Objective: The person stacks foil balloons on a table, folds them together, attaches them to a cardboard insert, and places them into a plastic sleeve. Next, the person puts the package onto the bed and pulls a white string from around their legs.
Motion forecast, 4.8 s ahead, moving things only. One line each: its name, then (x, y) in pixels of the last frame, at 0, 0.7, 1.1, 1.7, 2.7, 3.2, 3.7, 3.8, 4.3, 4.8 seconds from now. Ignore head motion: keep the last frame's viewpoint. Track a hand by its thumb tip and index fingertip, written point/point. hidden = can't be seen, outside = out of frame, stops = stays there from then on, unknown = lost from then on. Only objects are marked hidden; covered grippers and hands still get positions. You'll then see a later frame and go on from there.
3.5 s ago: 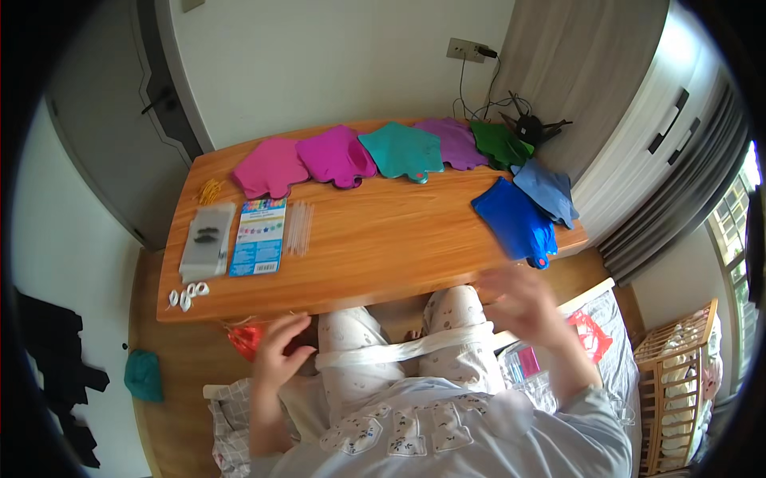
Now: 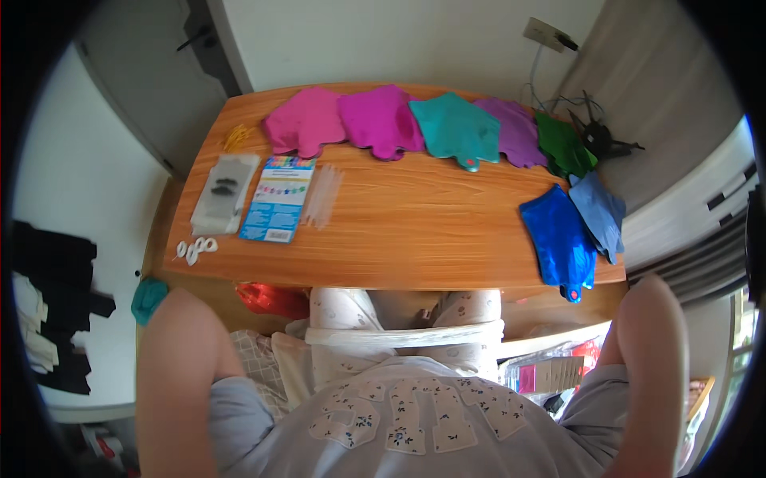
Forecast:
pink foil balloon: (305, 121) (305, 121) (275, 148) (275, 145) (322, 64) (394, 230) (387, 241) stops
magenta foil balloon: (381, 119) (381, 119) (381, 119) (381, 119) (381, 119) (381, 119) (381, 119) (340, 131) (339, 128) (348, 139)
left hand: outside (229, 156)/(216, 153) (245, 180)/(226, 162) (250, 185)/(235, 166) (265, 178)/(251, 172) (322, 164)/(310, 153) (311, 172)/(305, 154) (309, 172)/(304, 155) (313, 165)/(306, 147) (335, 170)/(322, 164)

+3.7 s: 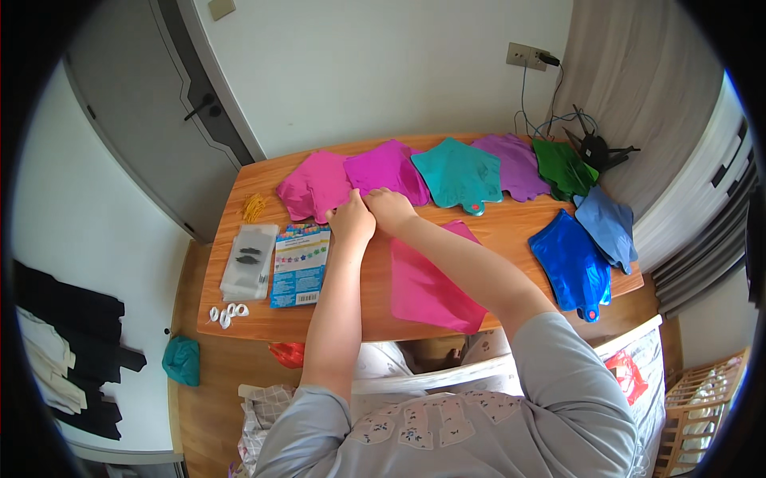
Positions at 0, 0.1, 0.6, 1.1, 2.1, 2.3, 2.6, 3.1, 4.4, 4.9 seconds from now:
magenta foil balloon: (387, 168) (384, 169) (382, 165) (390, 177) (455, 160) (458, 160) (464, 156) (480, 145) (454, 155) (457, 153)
teal foil balloon: (457, 173) (457, 173) (457, 173) (457, 173) (457, 173) (457, 173) (440, 175) (459, 152) (505, 165) (505, 160)
left hand: (362, 211)/(355, 192) (361, 211)/(355, 194) (365, 205)/(357, 186) (386, 209)/(373, 203) (382, 207)/(363, 193) (382, 207)/(365, 192) (385, 208)/(367, 194) (381, 202)/(367, 188) (430, 185)/(426, 177) (442, 196)/(440, 180)
right hand: (372, 210)/(370, 202) (374, 209)/(373, 205) (368, 195)/(375, 195) (390, 151)/(391, 151) (453, 206)/(451, 199) (450, 206)/(448, 197) (454, 187)/(455, 184) (477, 166)/(479, 165) (450, 186)/(450, 186) (456, 184)/(462, 183)

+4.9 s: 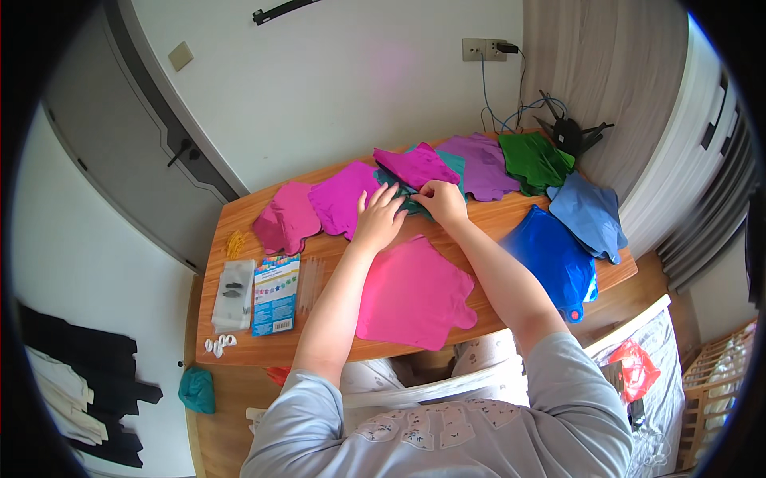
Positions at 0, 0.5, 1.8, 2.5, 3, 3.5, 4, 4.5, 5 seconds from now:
magenta foil balloon: (416, 165) (407, 163) (481, 152) (475, 157) (512, 150) (505, 147) (513, 161) (526, 187) (551, 248)
teal foil balloon: (452, 167) (392, 178) hidden (518, 168) (490, 144) (482, 159) (507, 107) (591, 55) (450, 305)
purple foil balloon: (482, 165) (482, 165) (482, 165) (478, 163) (475, 161) (466, 165) (486, 156) (565, 103) (476, 213)
left hand: (404, 211)/(402, 195) (419, 212)/(410, 180) (415, 220)/(412, 198) (411, 215)/(409, 205) (414, 222)/(410, 203) (466, 188)/(468, 161) (448, 184)/(446, 182) (457, 181)/(451, 178) (427, 178)/(437, 173)
right hand: (418, 197)/(425, 195) (415, 189)/(421, 184) (483, 185)/(467, 178) (473, 195)/(475, 191) (493, 165)/(493, 165) (474, 172)/(480, 172) (521, 122)/(524, 125) (612, 95)/(618, 95) (504, 314)/(510, 306)

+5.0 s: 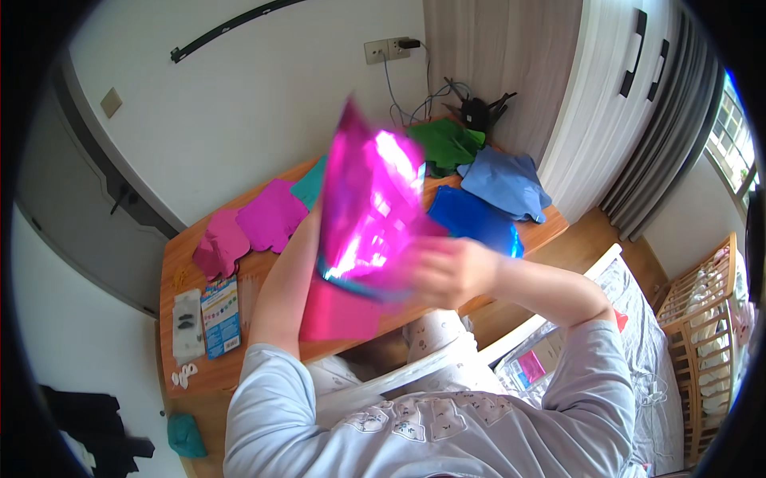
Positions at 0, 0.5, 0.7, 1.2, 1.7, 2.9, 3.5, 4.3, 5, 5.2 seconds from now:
magenta foil balloon: (371, 203) (342, 274) (337, 270) (356, 263) (340, 272) stops
teal foil balloon: (353, 287) (324, 329) (334, 311) (331, 340) stops
purple foil balloon: (381, 200) (329, 299) (315, 327) hidden hidden hidden hidden hidden hidden hidden
green foil balloon: (448, 145) (448, 145) (448, 145) (448, 145) (453, 135) (519, 107) (497, 179) (513, 182) (562, 118) (514, 191)
light blue foil balloon: (505, 182) (505, 182) (505, 182) (505, 182) (505, 182) (505, 182) (505, 182) (488, 183) (553, 133) (491, 199)
left hand: (341, 182)/(350, 176) (301, 268)/(301, 250) (304, 279)/(301, 255) (317, 309)/(325, 270) (390, 195)/(391, 175) (440, 172)/(426, 155) (434, 169)/(432, 158) (510, 225)/(507, 203) (505, 228)/(501, 199) (488, 260)/(489, 232)
right hand: (418, 289)/(421, 280) (386, 320)/(362, 312) (399, 325)/(365, 281) (425, 166)/(425, 158) (427, 166)/(428, 165) (536, 133)/(533, 127) (509, 219)/(508, 210) (517, 200)/(522, 201) (577, 161)/(577, 156) (531, 222)/(530, 218)

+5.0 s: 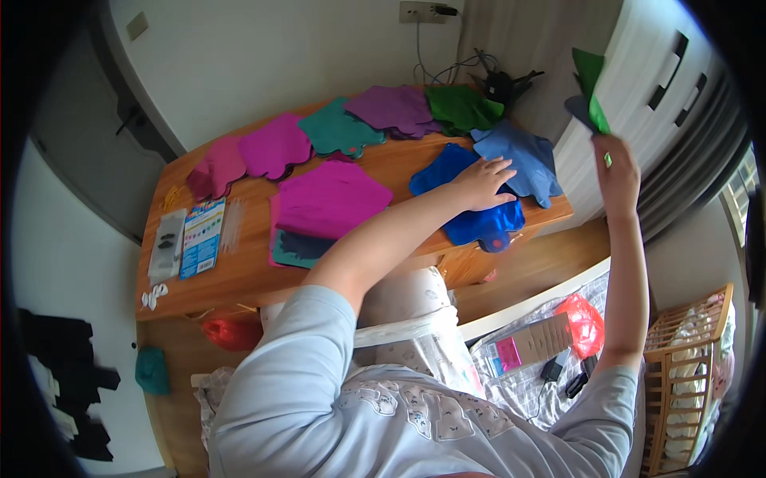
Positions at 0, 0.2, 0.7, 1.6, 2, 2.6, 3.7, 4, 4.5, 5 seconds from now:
pink foil balloon: (273, 233) (273, 233) (273, 233) (273, 233) (273, 233) (273, 233) (273, 233) (288, 258) (282, 259) (287, 262)
magenta foil balloon: (330, 200) (330, 200) (330, 200) (330, 200) (330, 200) (330, 200) (330, 200) (314, 166) (313, 164) (315, 179)
green foil balloon: (591, 90) (537, 142) (481, 172) (482, 182) (509, 121) (469, 94) (329, 226) (335, 231) (331, 232) (343, 238)
light blue foil balloon: (579, 111) (496, 164) (451, 197) (489, 158) (502, 145) hidden (268, 187) (306, 171) (294, 165) (307, 175)
royal blue foil balloon: (469, 209) (469, 209) (469, 209) (460, 217) (497, 181) (429, 132) (371, 183) (373, 175) (381, 227) (391, 288)
left hand: (513, 200)/(514, 171) (489, 226)/(495, 199) (478, 244)/(482, 226) (465, 222)/(464, 217) (458, 229)/(464, 209) (427, 281)/(437, 244) (279, 233)/(294, 181) (283, 243)/(298, 192) (281, 245)/(295, 185) (280, 247)/(295, 195)
right hand: (599, 145)/(599, 140) (541, 195)/(541, 190) (500, 208)/(500, 202) (475, 230)/(476, 219) (540, 163)/(537, 165) (453, 171)/(448, 151) (380, 240)/(388, 209) (380, 209)/(390, 184) (392, 248)/(405, 195) (409, 263)/(422, 204)

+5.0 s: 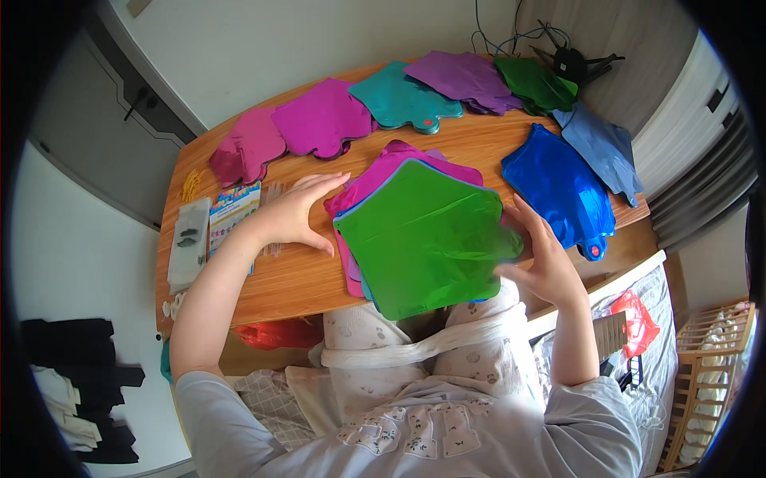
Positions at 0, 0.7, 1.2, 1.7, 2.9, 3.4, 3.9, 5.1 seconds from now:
pink foil balloon: (349, 272) (353, 287) (352, 291) (356, 296) (356, 293) (355, 291) (353, 289) hidden
magenta foil balloon: (389, 163) (353, 181) (353, 169) (362, 173) (354, 182) hidden hidden hidden
purple foil balloon: (354, 287) hidden hidden hidden hidden (396, 160) (391, 156) hidden
green foil balloon: (423, 239) (407, 235) stops
royal blue foil balloon: (481, 300) (452, 292) (455, 282) (476, 283) (452, 284) (453, 284) (456, 281) (452, 285)
left hand: (332, 248)/(350, 181) (322, 254)/(321, 200) (321, 257)/(330, 201) (322, 254)/(334, 215) (317, 242)/(322, 216) (318, 245)/(323, 216) (314, 243)/(319, 216) (342, 271)/(330, 218)
right hand: (499, 268)/(517, 198) (497, 238)/(496, 201) (492, 231)/(483, 188) (493, 256)/(485, 188) (490, 237)/(480, 194) (490, 235)/(483, 198) (495, 241)/(498, 198) (492, 237)/(478, 192)

